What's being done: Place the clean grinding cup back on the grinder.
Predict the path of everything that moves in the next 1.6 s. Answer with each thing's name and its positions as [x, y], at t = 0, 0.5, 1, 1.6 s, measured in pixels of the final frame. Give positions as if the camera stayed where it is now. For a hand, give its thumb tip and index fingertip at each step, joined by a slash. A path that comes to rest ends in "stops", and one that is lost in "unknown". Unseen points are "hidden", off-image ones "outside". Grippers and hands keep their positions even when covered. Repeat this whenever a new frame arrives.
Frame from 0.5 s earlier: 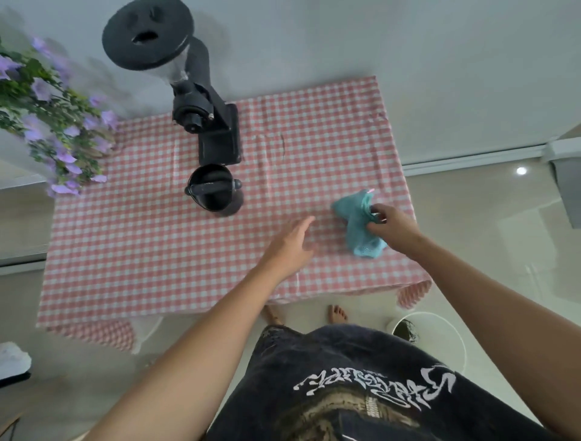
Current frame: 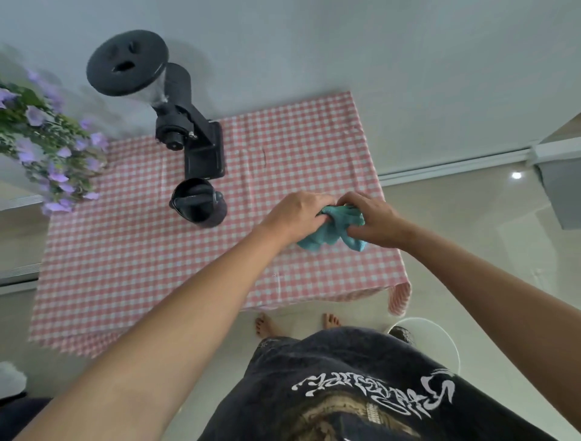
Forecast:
teal cleaning cloth: [334, 227] [341, 219] [348, 202] [353, 249]
left hand: [323, 212]/[325, 217] [319, 200]/[314, 198] [311, 214]/[316, 211] [318, 305]/[329, 271]
right hand: [348, 230]/[338, 212] [366, 202]/[371, 196] [379, 203]/[376, 203] [379, 289]/[373, 260]

